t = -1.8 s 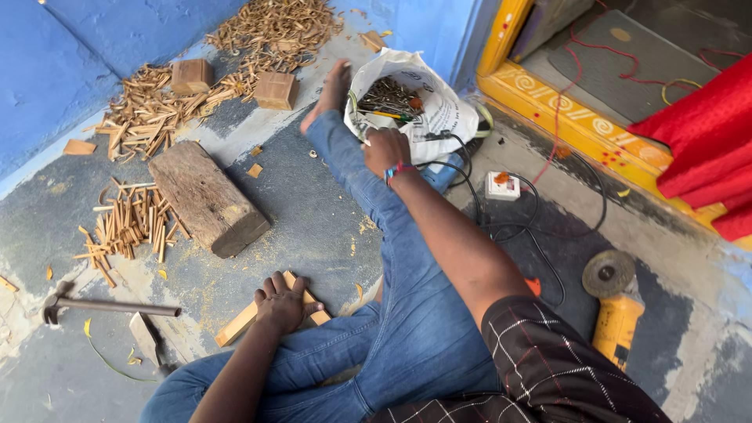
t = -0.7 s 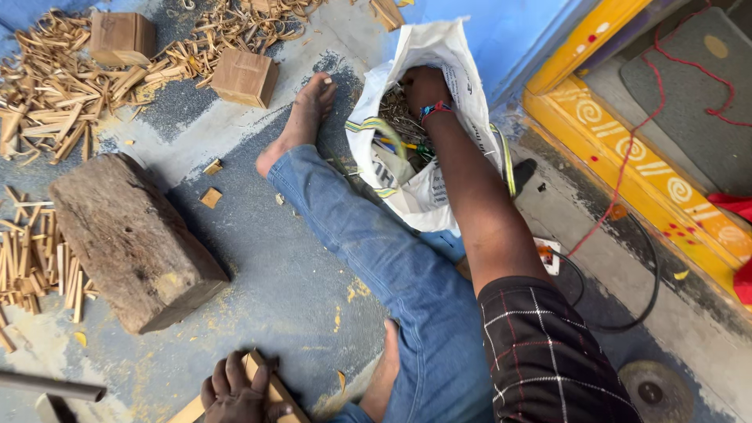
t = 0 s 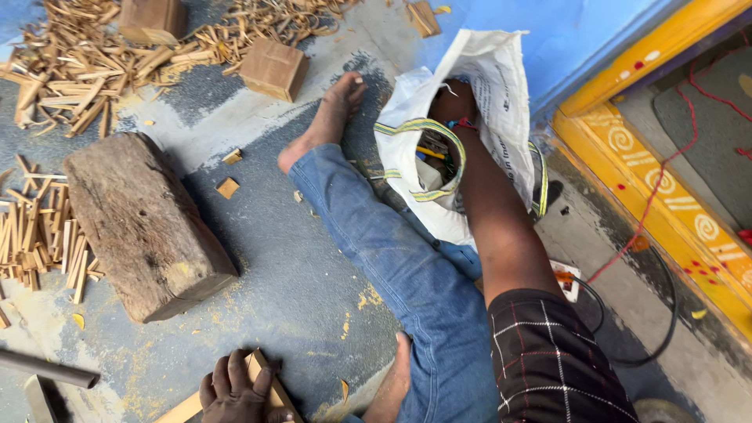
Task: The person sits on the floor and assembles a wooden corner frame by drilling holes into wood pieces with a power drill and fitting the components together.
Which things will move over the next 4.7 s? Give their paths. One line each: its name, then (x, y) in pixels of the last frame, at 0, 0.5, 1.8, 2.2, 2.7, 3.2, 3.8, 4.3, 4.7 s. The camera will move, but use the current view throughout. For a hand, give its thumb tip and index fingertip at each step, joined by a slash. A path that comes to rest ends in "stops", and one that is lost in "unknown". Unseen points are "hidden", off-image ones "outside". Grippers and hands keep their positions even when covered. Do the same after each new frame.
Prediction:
orange power drill: (518, 400) (518, 400) (518, 400) (520, 380) outside outside (307, 391) (305, 386) (297, 399)
white sack of hardware: (454, 136) (473, 149) (347, 322) stops
left hand: (295, 413)/(273, 366) (298, 404)/(282, 355) outside (194, 376)/(188, 378) (222, 386)/(222, 384) (201, 402)/(207, 401) (180, 367)/(188, 369) (192, 363)/(198, 365) (191, 362)/(197, 364)
right hand: (432, 93)/(435, 92) (454, 99)/(456, 97) outside outside/(538, 389) outside outside (308, 421)/(298, 388) (302, 413)/(294, 385) outside/(287, 387)

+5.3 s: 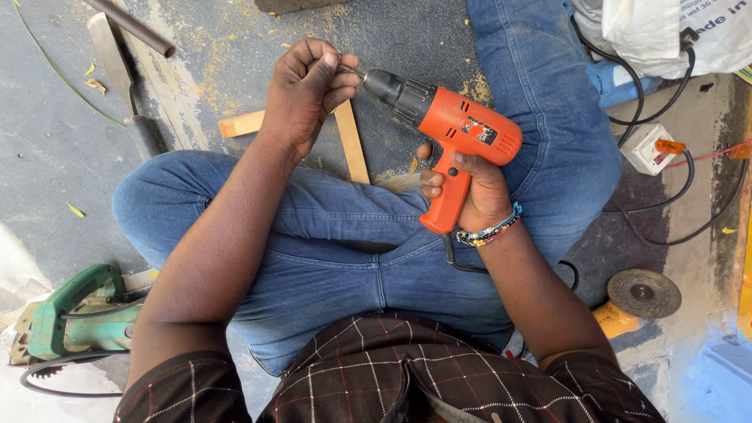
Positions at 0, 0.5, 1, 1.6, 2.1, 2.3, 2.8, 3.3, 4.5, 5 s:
orange power drill: (461, 128) (461, 132) (463, 127) (466, 128) (464, 126) (463, 132) (463, 151) (480, 183) (492, 179) (464, 139)
L-shaped wooden corner frame: (341, 116) (341, 116) (341, 116) (341, 116) (341, 116) (341, 116) (341, 116) (341, 116) (341, 116) (327, 104)
small metal screw: (341, 66) (341, 70) (342, 64) (345, 63) (344, 61) (348, 67) (342, 72) (340, 75) (365, 71) (355, 78)
left hand: (330, 52)/(335, 59) (332, 54)/(340, 62) (332, 53)/(339, 57) (335, 54)/(339, 59) (339, 54)/(341, 61) (338, 56)/(341, 65) (334, 58)/(338, 69) (328, 69)/(339, 82) (303, 81)/(322, 59) (308, 112)/(323, 89)
right hand: (460, 156)/(435, 125) (455, 161)/(433, 131) (464, 156)/(438, 126) (465, 155)/(440, 125) (459, 158)/(438, 128) (458, 160)/(438, 129) (457, 173)/(438, 138) (466, 189)/(446, 149) (480, 187)/(459, 155) (461, 160)/(448, 137)

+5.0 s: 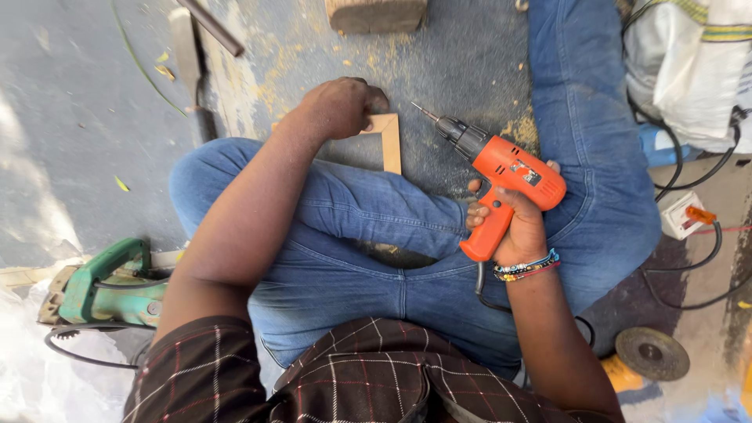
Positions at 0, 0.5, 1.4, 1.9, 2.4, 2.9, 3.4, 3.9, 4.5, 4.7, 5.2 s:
orange power drill: (508, 174) (498, 176) (516, 165) (506, 155) (513, 155) (580, 162) (531, 158) (515, 155) (519, 142) (528, 142) (568, 157)
L-shaped wooden corner frame: (385, 123) (382, 126) (385, 128) (386, 126) (383, 130) (384, 134) (386, 131) (387, 129) (383, 133) (383, 140) (375, 135)
small metal screw: (417, 106) (408, 122) (415, 128) (406, 118) (413, 118) (437, 118) (409, 130) (407, 129) (403, 115) (408, 111) (437, 92)
small black cap: hidden hidden hidden hidden hidden hidden hidden hidden (421, 147) (421, 147) (411, 201)
left hand: (367, 128)/(384, 110) (367, 132)/(396, 112) (369, 129)/(398, 113) (372, 132)/(398, 112) (370, 135)/(397, 113) (368, 142)/(394, 120) (370, 139)/(399, 119) (375, 136)/(399, 117) (368, 141)/(389, 120) (375, 152)/(399, 127) (413, 190)/(427, 186)
right hand: (500, 192)/(489, 169) (491, 190)/(480, 172) (522, 172)/(492, 177) (510, 164)/(485, 159) (515, 166)/(495, 154) (595, 189)/(560, 177) (541, 174)/(514, 162) (528, 165)/(499, 162) (534, 156)/(502, 150) (542, 159)/(508, 146) (589, 187)/(539, 158)

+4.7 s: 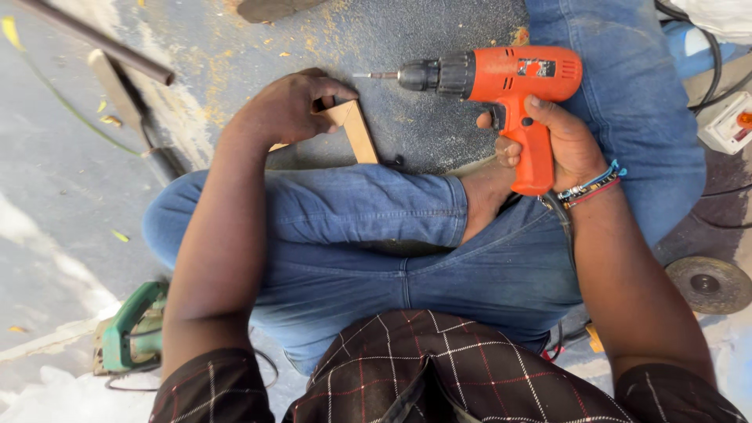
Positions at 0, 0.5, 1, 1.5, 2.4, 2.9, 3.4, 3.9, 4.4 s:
orange power drill: (517, 80) (565, 97) (587, 87) (548, 89) (497, 107) (491, 116) (479, 117) stops
L-shaped wooden corner frame: (345, 114) (335, 111) stops
small metal screw: (361, 75) (371, 56) (385, 39) (362, 61) (361, 88) (366, 98) (358, 105) (355, 107) (352, 107)
small black cap: (398, 160) (399, 178) (322, 294) (266, 380) hidden hidden hidden hidden hidden
left hand: (337, 132)/(357, 95) (395, 162)/(412, 152) (389, 196)/(389, 176) (279, 359)/(271, 366) (228, 183)/(217, 176) (322, 118)/(327, 89) (324, 120)/(343, 90) (320, 123)/(343, 92) (320, 125)/(343, 94)
right hand: (535, 100)/(494, 88) (596, 134)/(529, 103) (616, 126)/(546, 94) (575, 126)/(516, 99) (509, 124)/(474, 113) (505, 127)/(475, 120) (493, 126)/(467, 118) stops

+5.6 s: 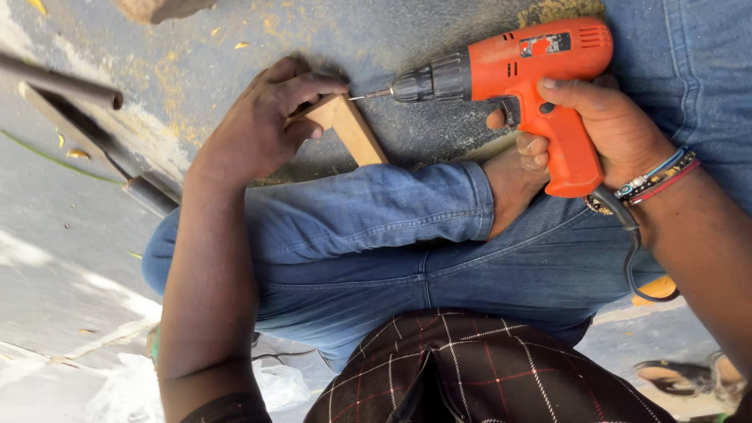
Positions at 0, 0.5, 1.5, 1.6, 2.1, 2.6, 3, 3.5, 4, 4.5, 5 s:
orange power drill: (530, 71) (528, 69) (530, 63) (528, 69) (520, 65) (520, 56) (520, 52) (517, 48) (513, 52) stops
left hand: (325, 134)/(344, 85) (327, 128)/(346, 82) (331, 137)/(340, 96) (329, 136)/(339, 96) (329, 136)/(337, 101) (329, 134)/(338, 101) (330, 132)/(339, 100) (331, 129)/(342, 95) (328, 129)/(342, 96) (327, 130)/(341, 97) (323, 132)/(337, 99)
right hand: (550, 86)/(508, 69) (544, 86)/(506, 72) (540, 82)/(500, 69) (539, 88)/(501, 76) (535, 84)/(496, 83) (534, 76)/(495, 77) (531, 74)/(494, 74) (527, 73)/(487, 68) (522, 78)/(485, 76) stops

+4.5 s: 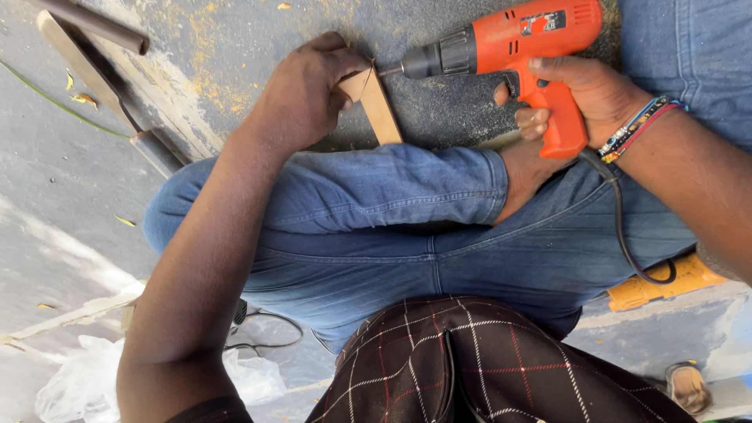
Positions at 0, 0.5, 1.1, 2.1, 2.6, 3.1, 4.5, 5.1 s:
orange power drill: (529, 43) (528, 40) (524, 23) outside outside stops
L-shaped wooden corner frame: (364, 85) (360, 86) (367, 82) (377, 82) (396, 45) (392, 231) outside outside
small metal screw: (380, 74) hidden hidden hidden hidden (406, 226) outside hidden
left hand: (345, 102)/(364, 69) (341, 103)/(361, 70) (348, 96)/(367, 68) (356, 103)/(366, 66) (379, 84)/(397, 37) (409, 269)/(386, 255) outside outside
right hand: (539, 70)/(497, 63) (538, 67)/(498, 63) (539, 66)/(502, 60) (577, 68)/(624, 49) (393, 79)/(399, 19) (410, 218)/(428, 174) outside outside

